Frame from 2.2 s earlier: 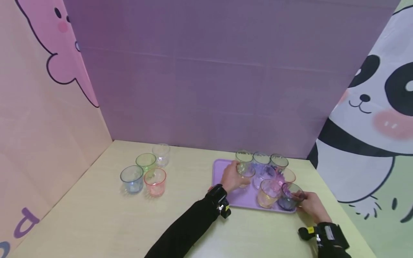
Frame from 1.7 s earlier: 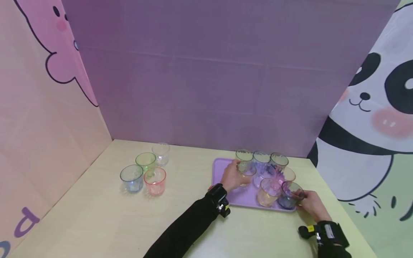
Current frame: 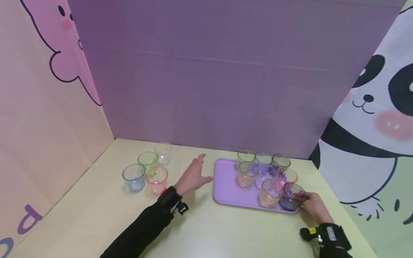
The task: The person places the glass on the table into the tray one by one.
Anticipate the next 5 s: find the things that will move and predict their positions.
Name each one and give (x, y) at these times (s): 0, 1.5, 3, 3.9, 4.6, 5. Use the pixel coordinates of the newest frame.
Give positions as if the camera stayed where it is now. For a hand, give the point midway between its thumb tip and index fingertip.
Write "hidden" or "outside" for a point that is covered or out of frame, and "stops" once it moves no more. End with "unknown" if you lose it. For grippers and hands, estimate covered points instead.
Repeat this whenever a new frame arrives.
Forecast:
pink glass: (157, 181) (157, 181) (176, 167) (203, 169) (226, 179) (236, 183)
left hand: (209, 165) (171, 174) (178, 162) (208, 168) (231, 178) (241, 182)

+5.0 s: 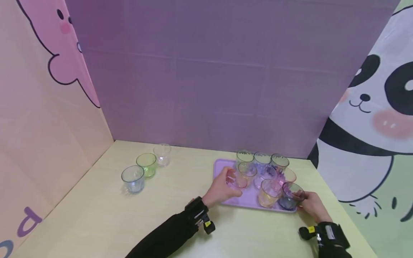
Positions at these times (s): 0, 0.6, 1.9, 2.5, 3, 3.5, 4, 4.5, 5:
pink glass: (235, 183) (242, 189) (248, 191) stops
left hand: (240, 183) (245, 188) (251, 188) (250, 187) (246, 188) (224, 171) (198, 151) (175, 144) (168, 142)

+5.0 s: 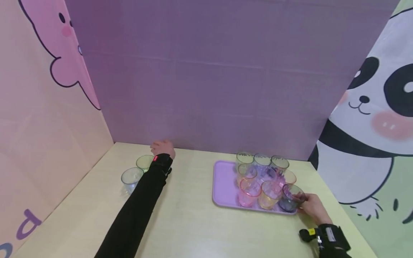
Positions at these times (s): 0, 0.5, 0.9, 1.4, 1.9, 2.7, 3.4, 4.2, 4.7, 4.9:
clear glass: hidden hidden hidden (186, 150) (204, 153) (223, 157) (226, 160) stops
left hand: (168, 143) (170, 148) (173, 147) (188, 149) (206, 150) (226, 156) (227, 159) (225, 158) (217, 158) (214, 155)

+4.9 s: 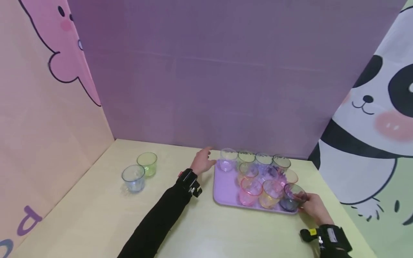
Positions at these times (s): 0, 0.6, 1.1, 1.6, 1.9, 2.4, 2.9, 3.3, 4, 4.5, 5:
green glass: (148, 164) (148, 164) (148, 164) (148, 164) (148, 164) (150, 164) (154, 163) (162, 162) (187, 159) (205, 161) (220, 169)
left hand: (215, 154) (202, 149) (186, 152) (167, 151) (157, 154) (153, 160) (155, 155) (163, 160) (190, 156) (209, 159) (224, 167)

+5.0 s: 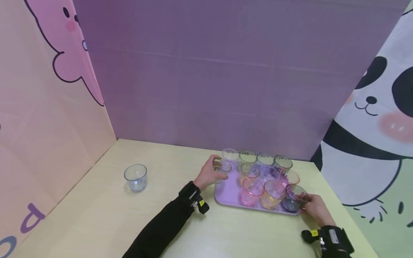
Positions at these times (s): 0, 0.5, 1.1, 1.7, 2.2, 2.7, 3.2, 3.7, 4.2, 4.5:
green glass: (221, 169) (228, 171) stops
left hand: (225, 167) (230, 169) (231, 171) (230, 170) (219, 170) (201, 169) (180, 161) (160, 168) (146, 173) (143, 173)

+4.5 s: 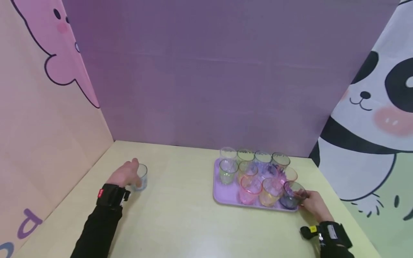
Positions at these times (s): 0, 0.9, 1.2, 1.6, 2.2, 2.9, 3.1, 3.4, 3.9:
blue glass: (138, 177) (154, 159) (163, 160) (172, 161) (199, 171) (219, 177) (221, 178) (225, 183) (228, 187)
left hand: (140, 174) (156, 157) (165, 159) (175, 161) (203, 170) (223, 176) (225, 177) (227, 180) (230, 184)

